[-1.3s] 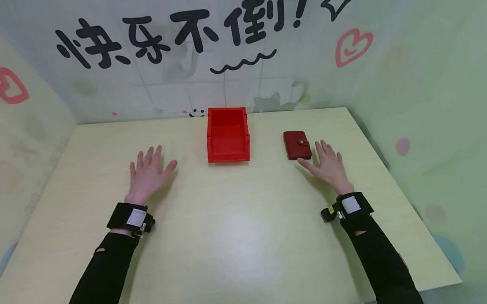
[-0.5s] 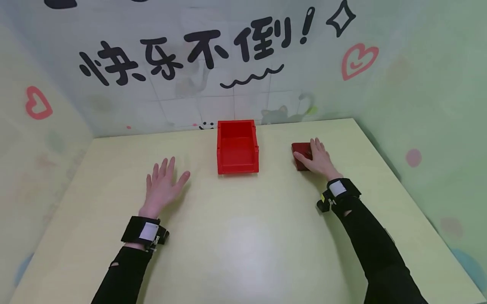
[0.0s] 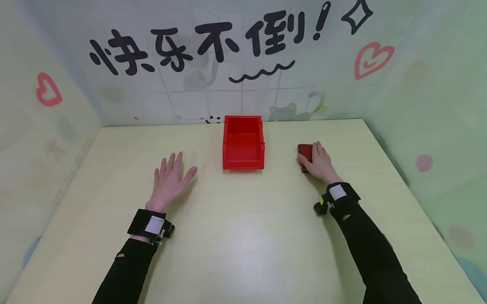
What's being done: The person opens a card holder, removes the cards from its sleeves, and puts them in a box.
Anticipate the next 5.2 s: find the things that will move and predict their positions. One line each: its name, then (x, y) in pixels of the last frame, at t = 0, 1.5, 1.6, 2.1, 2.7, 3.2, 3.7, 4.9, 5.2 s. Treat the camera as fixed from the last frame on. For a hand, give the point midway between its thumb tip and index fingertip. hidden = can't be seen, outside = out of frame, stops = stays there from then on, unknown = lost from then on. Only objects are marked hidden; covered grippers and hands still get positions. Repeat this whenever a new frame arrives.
dark red card holder: (308, 158) (282, 192) (278, 194) (262, 199) (250, 201) stops
left hand: (186, 160) (220, 186) (223, 187) (239, 191) (241, 191) (241, 191) (242, 191) (243, 189) (245, 186)
right hand: (302, 150) (280, 179) (276, 181) (261, 187) (249, 190) (252, 198) (258, 196) (260, 190) (259, 189)

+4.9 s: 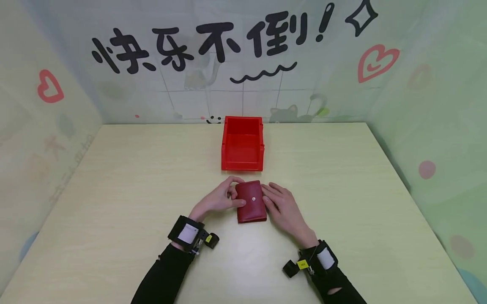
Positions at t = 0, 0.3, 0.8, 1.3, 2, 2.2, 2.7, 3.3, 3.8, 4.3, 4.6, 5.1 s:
dark red card holder: (250, 202) (252, 202) (251, 206) (242, 206) (238, 206) stops
black VIP card: hidden hidden (252, 205) (252, 205) (252, 205) (252, 205) (250, 206) (248, 205) (242, 205) (237, 204) (230, 203) (222, 189)
left hand: (241, 190) (243, 187) (241, 185) (226, 186) (218, 189) (225, 193) (237, 200) (235, 200) (231, 199) (230, 201) (225, 197) (217, 181)

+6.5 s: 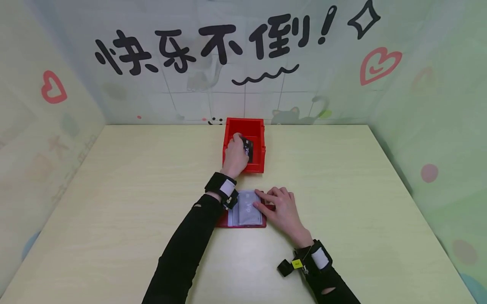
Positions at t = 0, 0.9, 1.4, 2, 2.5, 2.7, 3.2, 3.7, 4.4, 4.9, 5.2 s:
left hand: (242, 145) (247, 161) (245, 174) (242, 201) (240, 200) (238, 199) (234, 191) (225, 191) (239, 195) stops

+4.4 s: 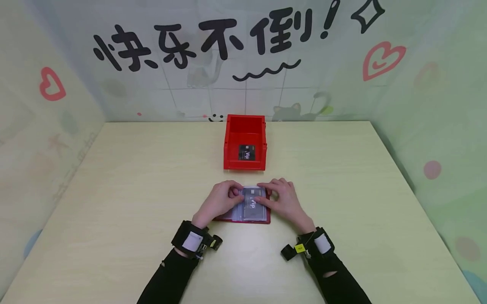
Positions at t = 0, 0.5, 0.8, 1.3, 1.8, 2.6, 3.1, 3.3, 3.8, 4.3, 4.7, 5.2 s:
black VIP card: (254, 204) (254, 204) (255, 204) (254, 204) (251, 203) (246, 203) (232, 198) (230, 195) (233, 170) (244, 151) (247, 147) (249, 149)
left hand: (241, 192) (240, 191) (242, 192) (243, 199) (240, 199) (237, 198) (230, 188) (226, 184) (227, 161) (235, 141) (242, 139) (246, 148)

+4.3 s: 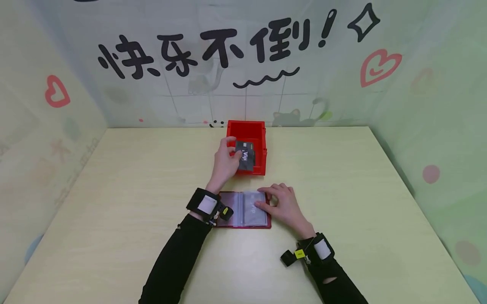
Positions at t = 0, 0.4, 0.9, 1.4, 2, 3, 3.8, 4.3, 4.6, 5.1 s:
black VIP card: (244, 156) (247, 152) (249, 154) (250, 156) (256, 158) stops
left hand: (236, 146) (242, 144) (246, 153) (248, 162) (250, 161) (238, 189) (228, 192) (226, 191) (224, 191) (239, 196)
right hand: (253, 196) (254, 196) (254, 197) (254, 197) (254, 197) (254, 196) (237, 194) (239, 194) (252, 196) (253, 197)

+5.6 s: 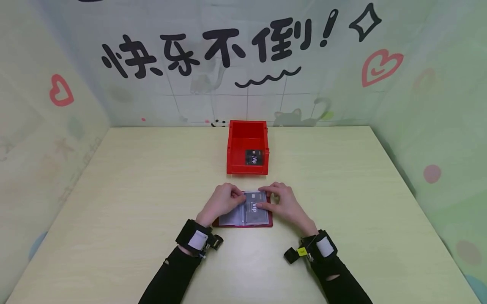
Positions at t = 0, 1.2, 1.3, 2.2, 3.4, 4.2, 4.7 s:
black VIP card: (256, 208) (255, 208) (255, 208) (249, 207) (233, 190) (249, 158) (253, 152)
left hand: (242, 196) (237, 197) (240, 197) (239, 198) (227, 180) (239, 153) (244, 147)

